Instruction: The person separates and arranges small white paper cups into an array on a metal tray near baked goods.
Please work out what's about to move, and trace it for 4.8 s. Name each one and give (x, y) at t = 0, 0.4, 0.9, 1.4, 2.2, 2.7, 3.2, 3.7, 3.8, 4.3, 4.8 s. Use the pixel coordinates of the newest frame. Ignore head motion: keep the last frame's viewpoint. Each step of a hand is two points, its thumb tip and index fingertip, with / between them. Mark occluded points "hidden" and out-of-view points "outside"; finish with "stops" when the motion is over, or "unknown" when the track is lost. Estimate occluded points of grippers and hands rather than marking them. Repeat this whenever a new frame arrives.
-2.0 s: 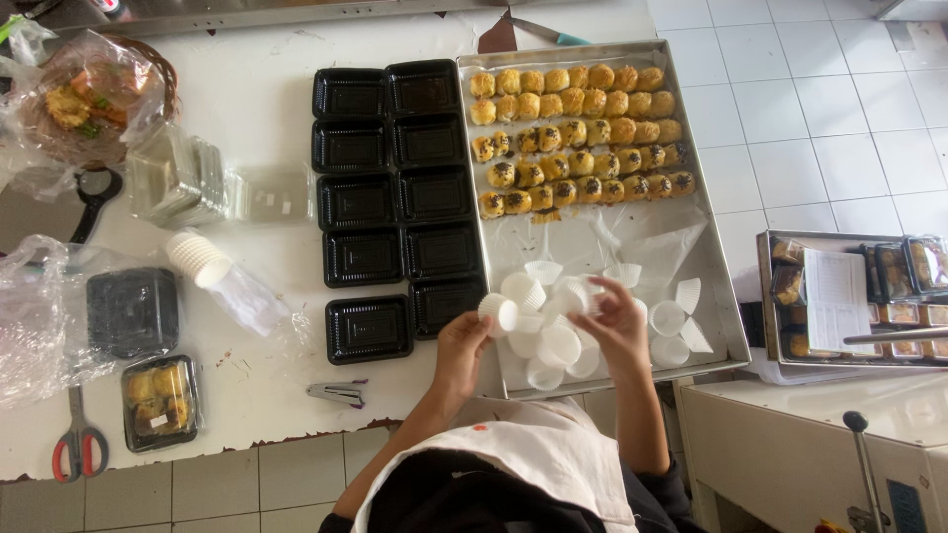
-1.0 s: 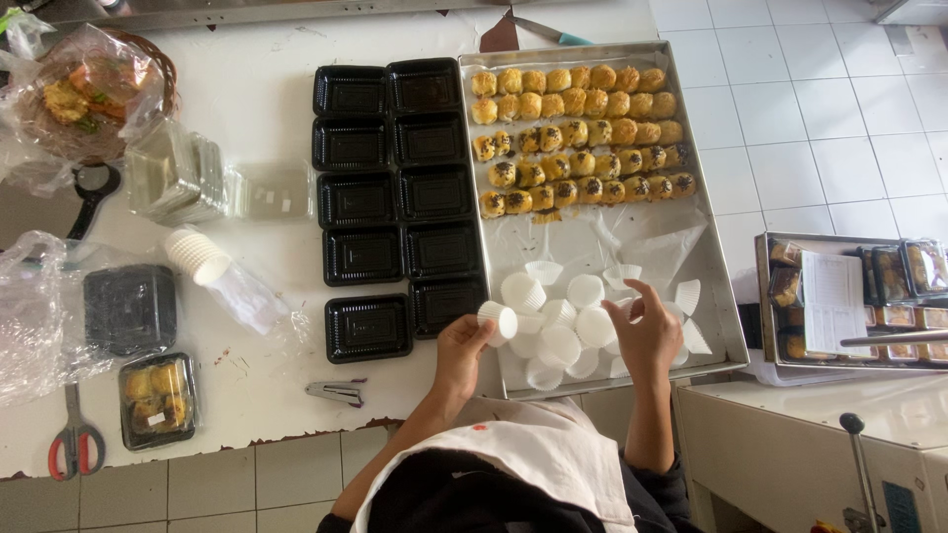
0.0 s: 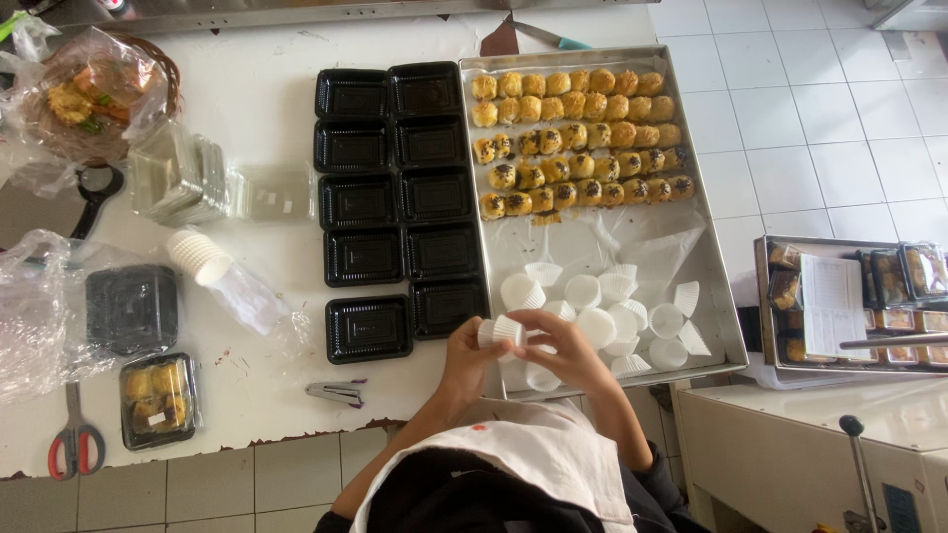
stack of white paper cups: (501, 333) (513, 330) (589, 293) (533, 330) (561, 325) (489, 327) (391, 302) (424, 307) (432, 309) (506, 315) (500, 321)
white paper cup: hidden hidden hidden hidden hidden (477, 362) (477, 362) (463, 353) (537, 349) hidden hidden
left hand: (509, 342)/(497, 336) (491, 327)/(494, 330) (548, 358)/(537, 336) (511, 320)/(530, 316) (515, 340)/(529, 325) (471, 324)/(485, 309) (380, 322)/(390, 314) (411, 319)/(423, 316) (415, 319)/(427, 320) (492, 322)/(499, 320) (494, 326)/(493, 329)
right hand: (514, 349)/(509, 314) (528, 346)/(527, 301) (600, 303)/(609, 276) (546, 338)/(545, 310) (572, 340)/(575, 301) (585, 308)/(594, 285) (486, 357)/(483, 327) (482, 340)/(482, 338) (540, 315)/(541, 311) (536, 322)/(532, 304) (513, 331)/(507, 304)

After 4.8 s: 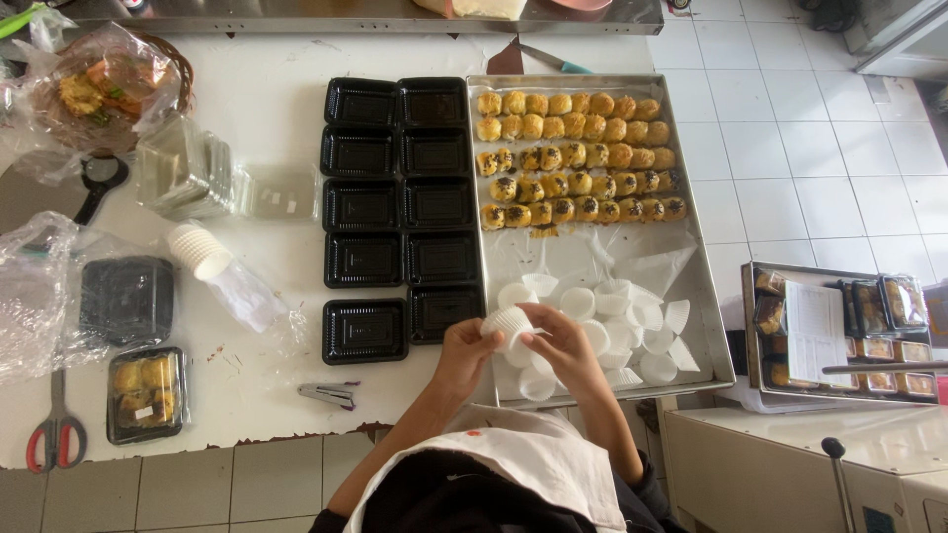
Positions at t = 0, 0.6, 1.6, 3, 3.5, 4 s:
stack of white paper cups: (507, 327) (584, 311) (555, 328) (588, 312) (573, 319) (512, 315)
white paper cup: hidden hidden (515, 325) (523, 345) (498, 337) hidden
left hand: (500, 333)/(498, 336) (503, 325)/(508, 324) (504, 335)/(507, 307) (532, 361)/(521, 325) (499, 338)/(490, 311) (505, 314)/(493, 293)
right hand: (521, 337)/(515, 310) (594, 313)/(585, 305) (569, 330)/(558, 320) (594, 321)/(593, 300) (578, 322)/(596, 285) (555, 331)/(539, 327)

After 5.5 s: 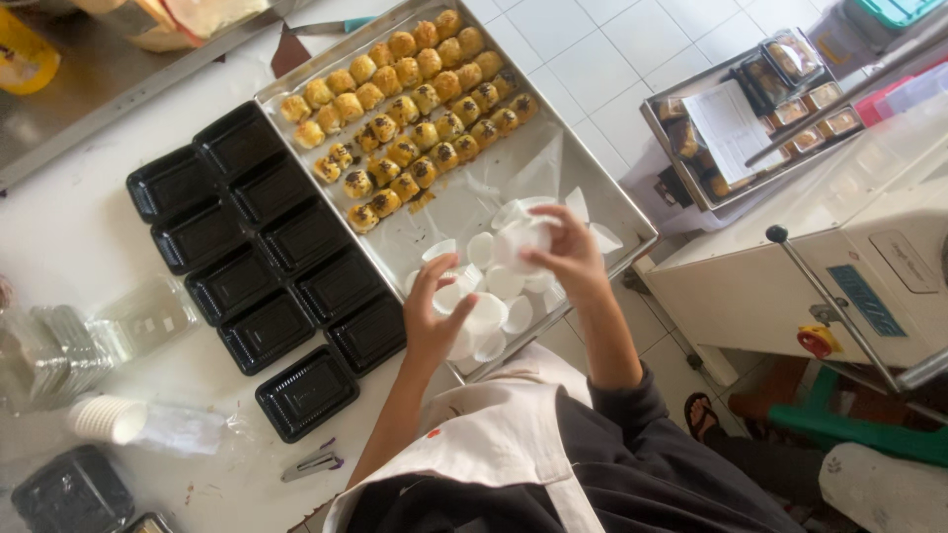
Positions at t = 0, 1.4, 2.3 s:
stack of white paper cups: (523, 244) (338, 312) (355, 358)
left hand: (477, 294)/(455, 258) (323, 328)/(305, 317) (326, 349)/(359, 323)
right hand: (521, 255)/(528, 212) (448, 347)/(425, 334) (360, 391)/(332, 345)

